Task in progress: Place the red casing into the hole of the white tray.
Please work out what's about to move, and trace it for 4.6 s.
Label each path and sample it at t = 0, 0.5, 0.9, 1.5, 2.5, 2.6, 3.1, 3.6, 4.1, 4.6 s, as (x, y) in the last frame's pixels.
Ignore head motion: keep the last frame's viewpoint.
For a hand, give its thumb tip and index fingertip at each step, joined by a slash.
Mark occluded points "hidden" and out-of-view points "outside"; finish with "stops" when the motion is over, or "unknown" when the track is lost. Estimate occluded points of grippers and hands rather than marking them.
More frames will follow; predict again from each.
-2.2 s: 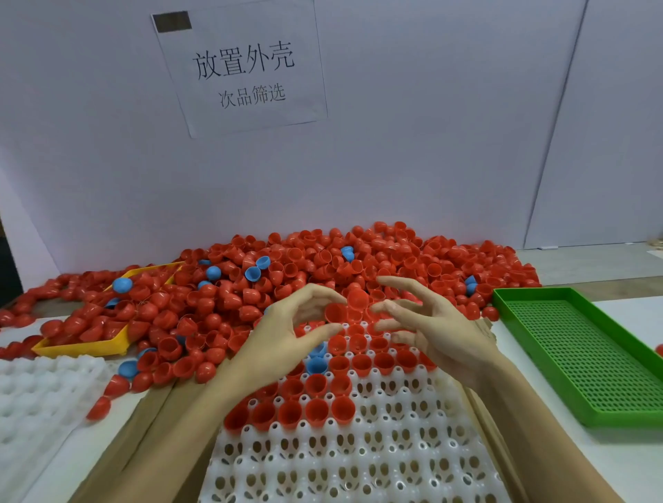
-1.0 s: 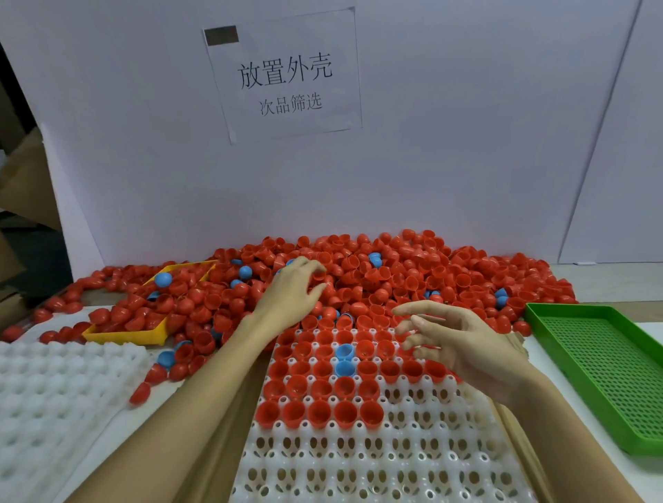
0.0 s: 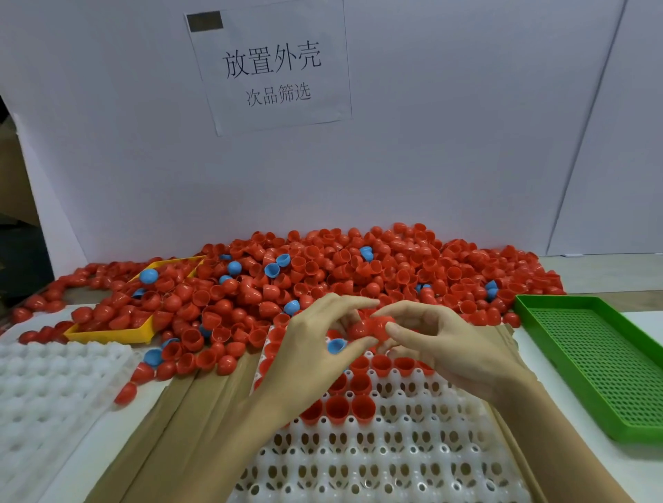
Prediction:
pair of red casings: (371, 329) (371, 334) (377, 355) (374, 392) (388, 397) stops
pair of red casings: hidden hidden hidden hidden hidden hidden (367, 285) (351, 309) (354, 327) (364, 327)
left hand: (374, 340)/(377, 303) (361, 333)/(368, 319) (374, 351)/(376, 335) (386, 385)/(393, 375) (354, 285)/(359, 261) (358, 280)/(370, 254) (362, 289)/(364, 271) (370, 328)/(362, 299) (361, 342)/(358, 298) (362, 336)/(366, 345)
right hand: (384, 324)/(371, 316) (372, 355)/(379, 334) (403, 318)/(393, 310) (407, 317)/(395, 310) (422, 306)/(411, 298) (422, 306)/(411, 299) (420, 308)/(408, 300) (398, 315)/(391, 296) (366, 352)/(361, 318) (382, 312)/(373, 340)

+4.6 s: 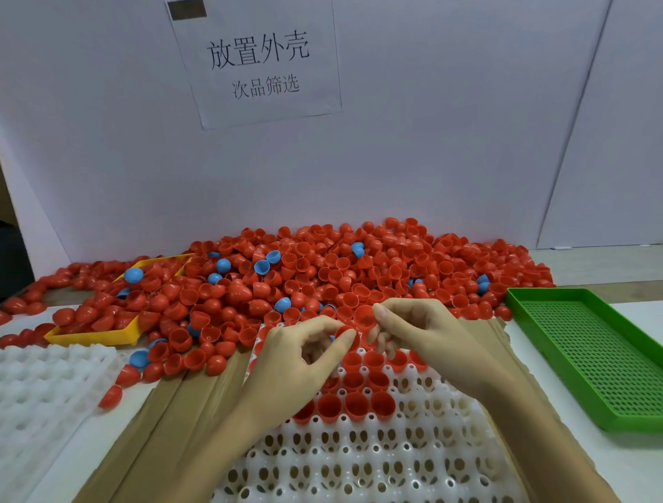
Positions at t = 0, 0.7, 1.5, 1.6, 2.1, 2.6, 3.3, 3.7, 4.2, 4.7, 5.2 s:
pair of red casings: (355, 324) (377, 351) (414, 401) (410, 399) (405, 393) stops
pair of red casings: hidden hidden hidden hidden hidden (464, 299) (354, 328) (316, 325) (337, 322) (350, 324) (367, 361)
left hand: (353, 333)/(358, 342) (376, 358)/(386, 342) (426, 397)/(415, 390) (425, 395)/(416, 381) (322, 338)/(329, 343) (319, 338)/(323, 342) (360, 345)/(357, 304) (335, 331)/(318, 315) (333, 320)/(336, 320) (335, 328)/(335, 320) (365, 362)/(369, 352)
right hand: (374, 308)/(365, 336) (419, 273)/(397, 298) (429, 273)/(406, 294) (435, 272)/(412, 293) (454, 319)/(440, 286) (458, 302)/(455, 287) (374, 327)/(352, 332) (398, 298)/(386, 294) (370, 323)/(356, 300) (363, 319)/(349, 316) (417, 274)/(386, 304)

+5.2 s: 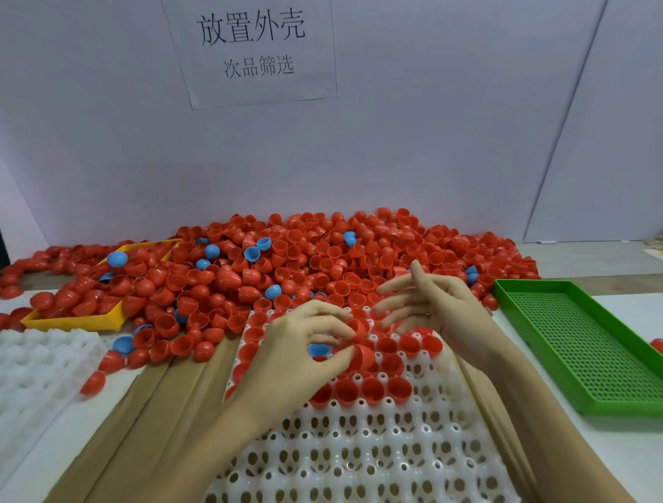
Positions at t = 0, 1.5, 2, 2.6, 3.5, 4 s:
pair of red casings: (358, 346) (421, 378) stops
pair of red casings: hidden (433, 303) (392, 288) (349, 326) (406, 367) (457, 390)
left hand: (357, 348)/(361, 338) (301, 314)/(305, 320) (310, 324)/(323, 303) (348, 346)/(354, 318) (406, 367)/(414, 355) (440, 391)/(437, 399)
right hand: (410, 261)/(378, 292) (425, 310)/(418, 291) (404, 272)/(384, 275) (360, 296)/(347, 343) (446, 250)/(417, 281) (453, 258)/(431, 276)

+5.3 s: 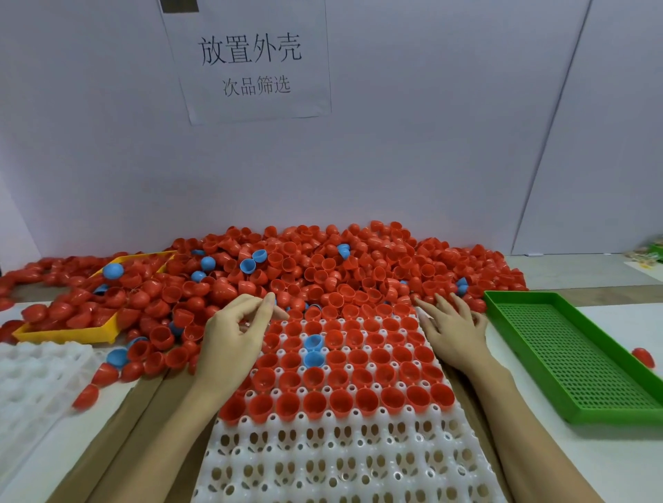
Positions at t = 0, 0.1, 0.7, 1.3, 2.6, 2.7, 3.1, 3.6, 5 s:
pair of red casings: hidden hidden (416, 297) (343, 340) (219, 464) (220, 463) (219, 458) stops
left hand: (270, 296)/(286, 317) (272, 298)/(288, 318) (293, 307)/(304, 322) (339, 342)/(346, 321) (228, 449)/(233, 448) (233, 446)/(242, 440) (258, 337)/(264, 334) (270, 298)/(272, 293) (274, 300)/(279, 315)
right hand: (421, 311)/(416, 297) (423, 310)/(417, 301) (418, 288)/(424, 277) (347, 330)/(346, 318) (422, 276)/(400, 292) (423, 275)/(400, 293) (425, 277)/(404, 294) (439, 300)/(422, 286) (407, 328)/(402, 305)

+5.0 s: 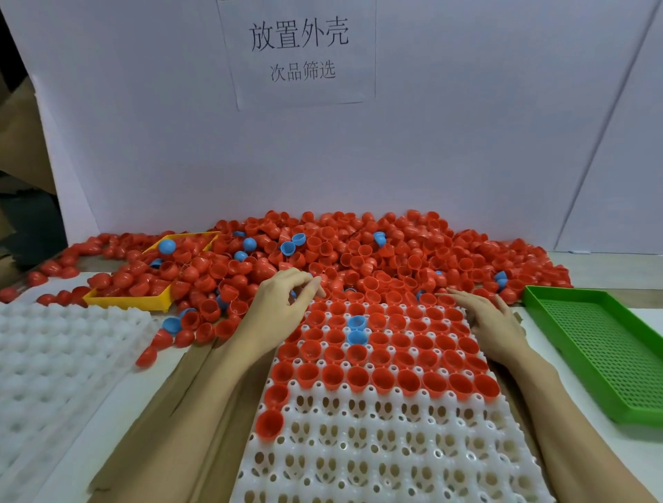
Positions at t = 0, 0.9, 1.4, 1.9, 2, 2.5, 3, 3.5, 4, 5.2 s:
white perforated tray: (383, 397) (383, 397) (383, 397) (383, 397) (383, 397) (383, 397) (383, 397) (383, 397) (383, 397) (384, 370)
pair of red casings: hidden (410, 291) (389, 303) (394, 293) (396, 297) (377, 313) (341, 360) (296, 426) (311, 395) (311, 395)
left hand: (317, 280)/(321, 295) (385, 303)/(408, 287) (367, 305)/(385, 301) (360, 296)/(373, 291) (376, 290)/(385, 291) (373, 294)/(389, 308) (336, 356)/(348, 348) (316, 409)/(322, 398) (309, 283)/(299, 278) (301, 261)/(311, 269)
right hand: (444, 317)/(439, 295) (401, 299)/(389, 303) (400, 307)/(377, 313) (412, 280)/(380, 282) (404, 287)/(385, 282) (385, 326)/(378, 314) (435, 287)/(421, 286) (437, 292)/(422, 288) (473, 282)/(462, 283) (471, 286)/(458, 310)

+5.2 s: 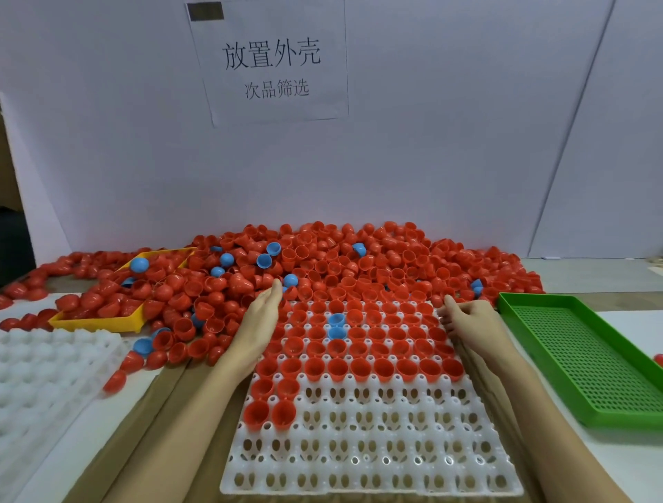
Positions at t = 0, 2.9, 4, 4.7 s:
pair of red casings: hidden (321, 360) (312, 406) (312, 406)
left hand: (276, 276)/(289, 283) (323, 365)/(324, 358) (308, 310)/(308, 313) (288, 264)/(308, 252)
right hand: (446, 296)/(434, 319) (380, 313)/(366, 317) (422, 295)/(405, 298) (422, 293)/(406, 295)

